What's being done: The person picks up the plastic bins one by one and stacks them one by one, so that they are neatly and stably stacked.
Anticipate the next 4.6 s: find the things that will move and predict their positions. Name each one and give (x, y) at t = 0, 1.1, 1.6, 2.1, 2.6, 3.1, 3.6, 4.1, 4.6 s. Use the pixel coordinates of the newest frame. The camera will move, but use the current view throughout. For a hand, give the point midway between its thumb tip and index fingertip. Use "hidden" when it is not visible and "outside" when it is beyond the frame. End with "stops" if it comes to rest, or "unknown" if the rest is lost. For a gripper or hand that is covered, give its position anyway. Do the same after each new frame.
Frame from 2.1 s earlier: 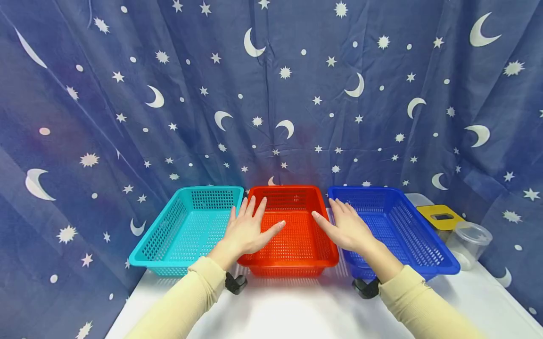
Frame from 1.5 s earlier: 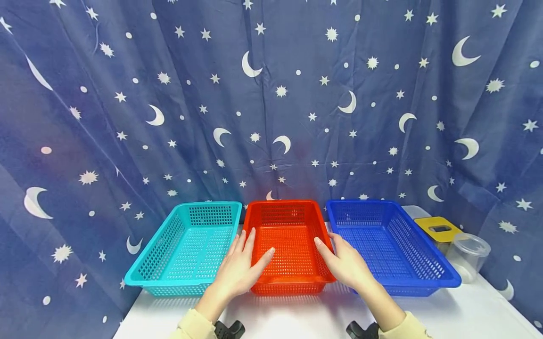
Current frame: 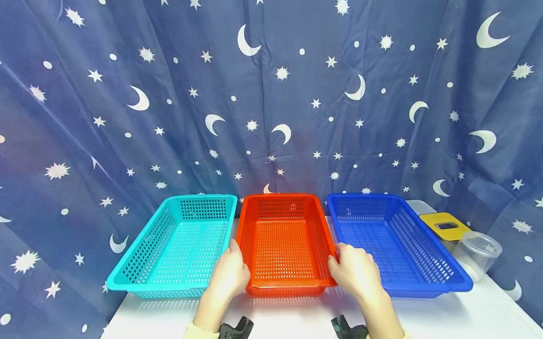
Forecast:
red plastic basket: (283, 245) (289, 220) (289, 214) (288, 210) (283, 208) (282, 206) (281, 206) stops
left hand: (237, 252) (239, 234) (239, 228) (241, 228) (234, 225) (232, 226) (230, 226) (227, 225) (225, 227)
right hand: (333, 258) (337, 237) (336, 226) (342, 221) (338, 220) (340, 220) (339, 220) (337, 220) (334, 223)

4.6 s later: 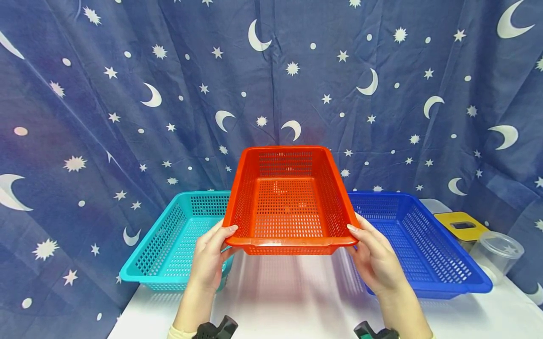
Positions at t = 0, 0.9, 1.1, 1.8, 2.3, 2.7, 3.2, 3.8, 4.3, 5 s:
red plastic basket: (288, 200) (284, 199) (284, 199) (281, 200) (279, 199) (278, 199) (277, 198) stops
left hand: (235, 221) (231, 220) (231, 220) (227, 221) (224, 221) (223, 221) (221, 221) (219, 220) stops
right hand: (345, 218) (342, 219) (341, 219) (338, 219) (336, 219) (336, 219) (334, 220) stops

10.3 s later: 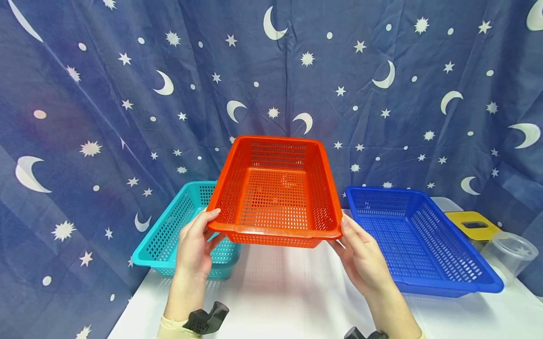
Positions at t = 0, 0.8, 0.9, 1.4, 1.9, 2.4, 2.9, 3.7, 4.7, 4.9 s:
red plastic basket: (277, 190) (267, 187) (263, 187) (260, 181) (255, 184) (251, 185) (247, 186) (241, 186) (236, 187) (235, 187)
left hand: (217, 209) (208, 206) (205, 206) (199, 205) (191, 203) (187, 203) (181, 203) (173, 203) (167, 202) (166, 203)
right hand: (335, 216) (325, 205) (321, 206) (317, 206) (311, 205) (305, 206) (300, 208) (292, 210) (285, 212) (284, 212)

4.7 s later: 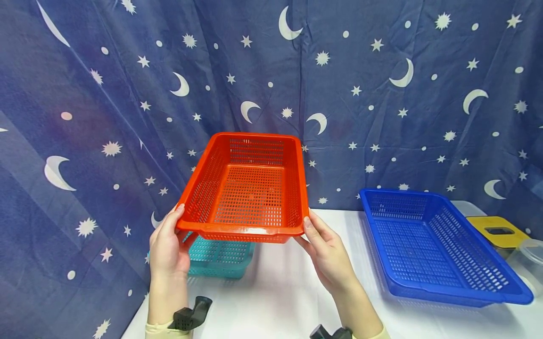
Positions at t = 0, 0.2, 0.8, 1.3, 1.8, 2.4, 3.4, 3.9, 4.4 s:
red plastic basket: (250, 187) (250, 188) (246, 190) (242, 191) (241, 191) (238, 192) (235, 194) stops
left hand: (183, 202) (182, 202) (178, 203) (174, 205) (173, 204) (168, 206) (161, 206) (160, 207) (157, 207)
right hand: (300, 213) (299, 214) (295, 215) (292, 216) (290, 216) (285, 218) (279, 220) (277, 220) (273, 220)

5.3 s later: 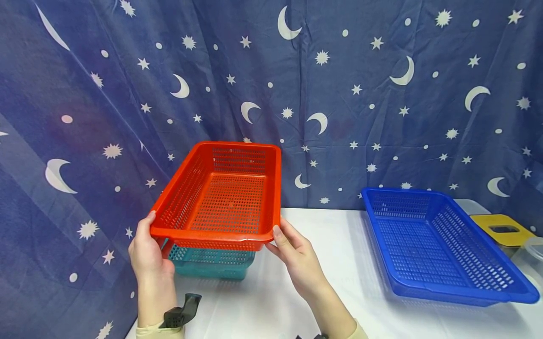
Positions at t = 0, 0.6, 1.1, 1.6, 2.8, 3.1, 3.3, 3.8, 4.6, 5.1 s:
red plastic basket: (229, 196) (227, 197) (225, 198) (225, 199) (226, 199) (222, 201) (222, 201) (223, 201) (221, 204) (221, 205)
left hand: (154, 210) (152, 211) (150, 212) (150, 212) (150, 212) (147, 214) (146, 214) (148, 214) (145, 215) (144, 215)

